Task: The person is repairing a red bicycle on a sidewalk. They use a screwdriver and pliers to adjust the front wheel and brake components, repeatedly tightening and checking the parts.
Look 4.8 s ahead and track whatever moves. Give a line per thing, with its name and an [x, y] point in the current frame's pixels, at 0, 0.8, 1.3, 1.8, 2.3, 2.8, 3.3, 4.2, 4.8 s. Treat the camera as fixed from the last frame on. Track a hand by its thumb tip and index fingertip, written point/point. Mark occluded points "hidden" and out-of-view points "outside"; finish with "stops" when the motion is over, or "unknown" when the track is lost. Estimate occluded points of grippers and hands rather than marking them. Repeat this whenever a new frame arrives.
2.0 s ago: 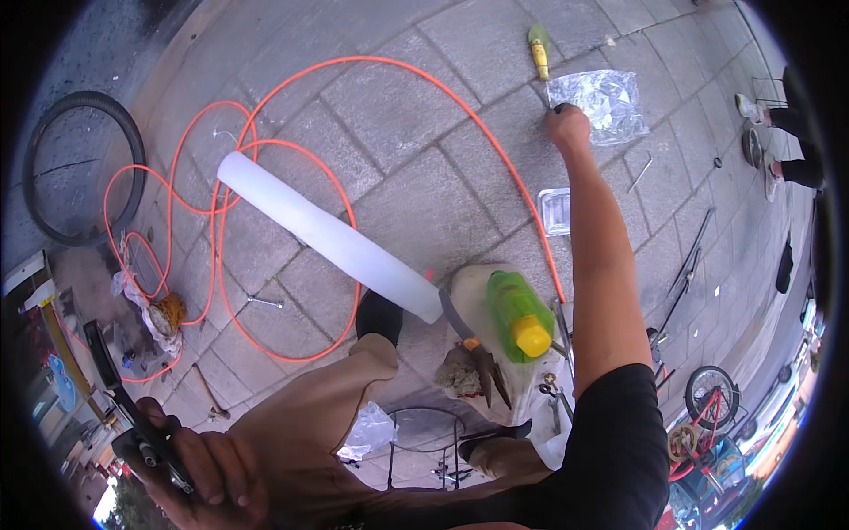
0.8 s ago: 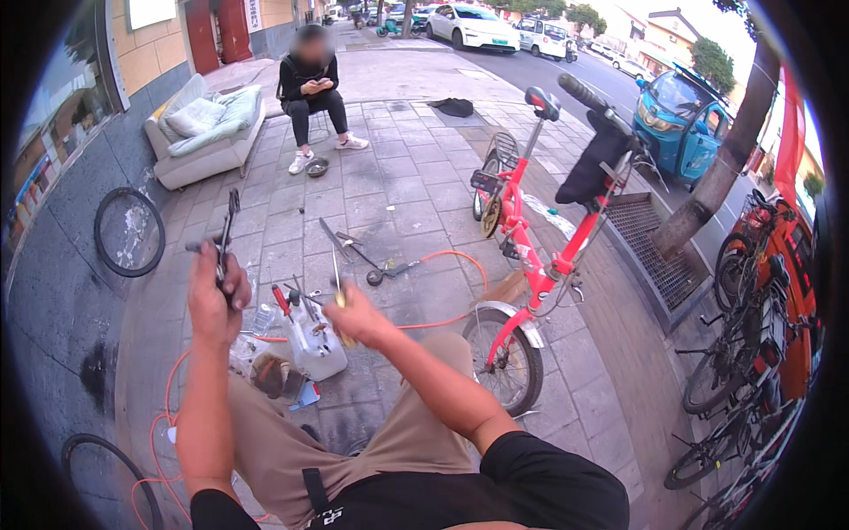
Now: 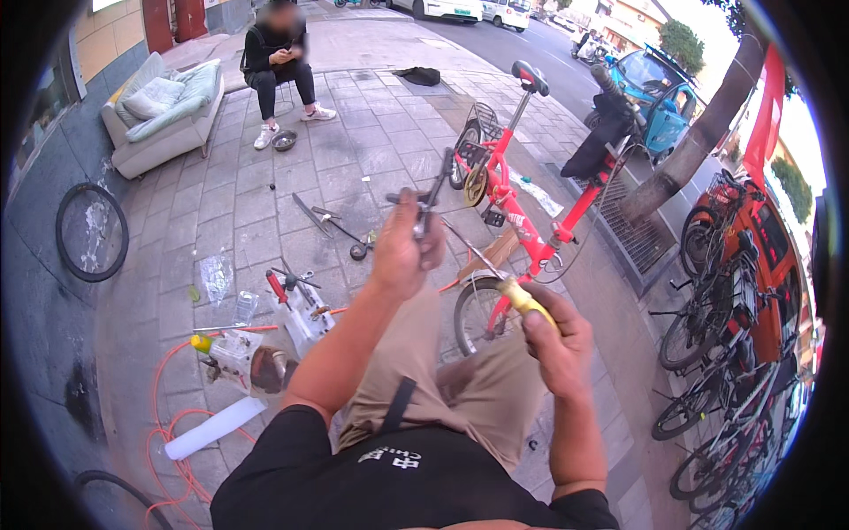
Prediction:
yellow-handled screwdriver: [509, 286] [568, 330] [588, 337] [589, 338] [577, 346] [586, 341] [562, 341] stops
black bicycle brake arm: [428, 201] [533, 227] [564, 245] [562, 251] [557, 261] [543, 237] [531, 230] [530, 233] [535, 237]
left hand: [399, 195]/[433, 209] [513, 207]/[530, 244] [552, 227]/[563, 244] [556, 237]/[563, 248] [550, 258]/[552, 258] [544, 239]/[542, 250] [529, 220]/[532, 240] [533, 233]/[530, 244] [540, 241]/[533, 244]
right hand: [525, 320]/[520, 293] [579, 354]/[565, 336] [594, 356]/[580, 342] [597, 359]/[582, 344] [589, 355]/[566, 366] [591, 356]/[573, 364] [571, 359]/[551, 359] stops

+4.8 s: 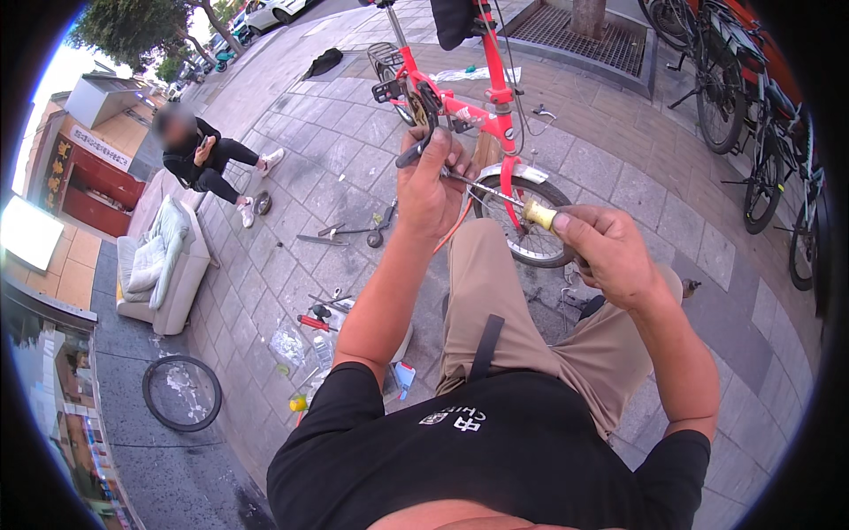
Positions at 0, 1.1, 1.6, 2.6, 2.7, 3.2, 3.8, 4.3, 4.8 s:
yellow-handled screwdriver: [531, 209] [552, 231] [563, 244] [596, 252] [596, 248] [595, 287] [602, 285] [600, 268] [605, 262]
black bicycle brake arm: [430, 132] [459, 154] [478, 164] [510, 178] [508, 175] [517, 207] [518, 202] [500, 195] [520, 175]
left hand: [437, 133]/[436, 140] [476, 166]/[462, 157] [491, 170]/[481, 164] [530, 183]/[514, 173] [525, 175]/[512, 169] [538, 222]/[524, 201] [534, 205]/[521, 192] [517, 200]/[500, 190] [529, 179]/[523, 180]
right hand: [559, 221]/[549, 229] [565, 242]/[559, 248] [579, 267]/[583, 230] [598, 280]/[604, 263] [598, 280]/[607, 254] [601, 289]/[586, 306] [619, 282]/[591, 298] [619, 265]/[602, 258] [612, 285]/[611, 241]

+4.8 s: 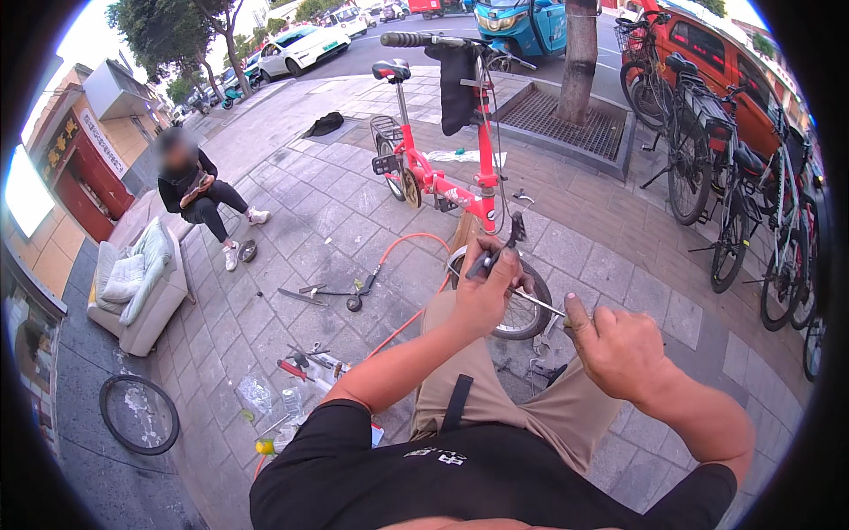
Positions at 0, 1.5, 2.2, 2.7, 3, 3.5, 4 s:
black bicycle brake arm: [500, 249] [478, 253] [485, 251] [492, 241] [513, 243] [501, 242] [477, 262]
left hand: [507, 252]/[502, 253] [490, 260]/[481, 248] [496, 261]/[491, 249] [502, 244]/[494, 238] [526, 245]/[514, 241] [511, 240]/[504, 240] [484, 243]/[483, 259]
right hand: [574, 337]/[573, 301] [578, 335]/[569, 323] [590, 333]/[564, 334] [589, 330]/[585, 292] [581, 347]/[580, 329] [582, 337]/[571, 362] [571, 321]/[578, 331]

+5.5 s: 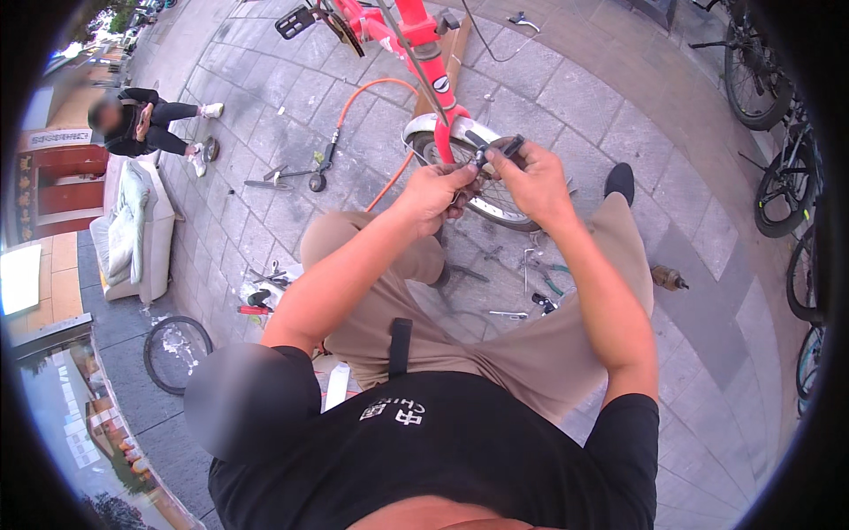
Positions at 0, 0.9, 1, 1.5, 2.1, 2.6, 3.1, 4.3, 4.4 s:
black bicycle brake arm: [486, 154] [457, 188] [456, 190] [458, 199] [475, 198] [488, 174] [500, 177] [491, 171] [492, 170]
left hand: [475, 166]/[476, 182] [457, 188]/[463, 180] [455, 188]/[460, 177] [450, 187]/[457, 190] [466, 185]/[470, 194] [483, 177]/[486, 188] [488, 178]/[502, 181] stops
right hand: [492, 156]/[492, 154] [467, 214]/[460, 190] [459, 215]/[454, 192] [452, 219]/[449, 209] [478, 217]/[478, 213] [498, 174]/[501, 174] [504, 160]/[508, 166] [487, 161]/[497, 168] [487, 161]/[497, 168]

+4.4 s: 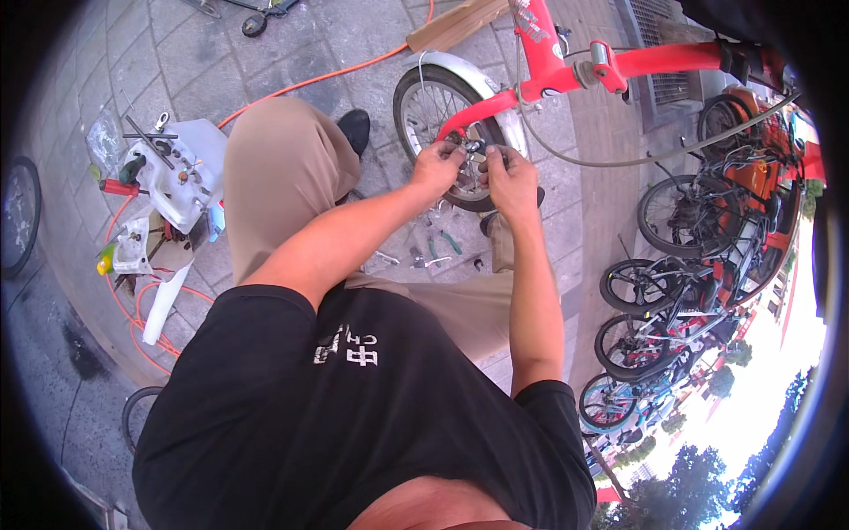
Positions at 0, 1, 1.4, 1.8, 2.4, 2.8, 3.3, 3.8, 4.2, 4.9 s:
right hand: [492, 148]/[487, 153] [490, 133]/[486, 143] [493, 128]/[490, 138] [488, 134]/[489, 136] [497, 133]/[497, 132] [495, 136]/[497, 135] [498, 136]/[499, 137] [495, 142]/[497, 140] [496, 141]/[498, 138] [512, 153]/[514, 148]

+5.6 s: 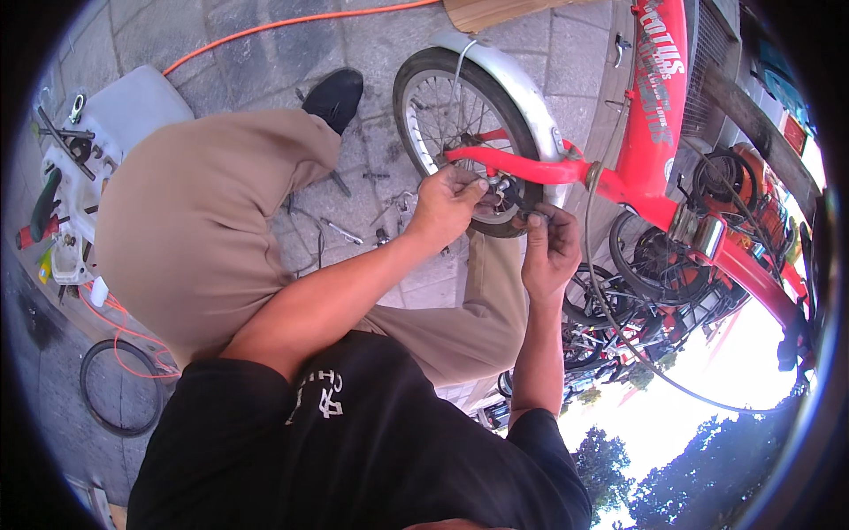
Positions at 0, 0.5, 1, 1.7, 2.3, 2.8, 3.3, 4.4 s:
black bicycle brake arm: [511, 192] [506, 193] [506, 193] [503, 191] [502, 189] [500, 188] [496, 180] [456, 109]
left hand: [484, 182]/[484, 181] [480, 181]/[480, 181] [475, 178]/[479, 178] [475, 178]/[479, 178] [474, 177]/[476, 177] [474, 174]/[476, 171] [472, 167]/[475, 165] [452, 106]/[453, 106]
right hand: [534, 218]/[538, 207] [528, 220]/[534, 209] [526, 218]/[533, 207] [523, 218]/[530, 207] [518, 219]/[526, 208] [516, 217]/[524, 206] [516, 209]/[519, 193] [461, 227]/[469, 216]

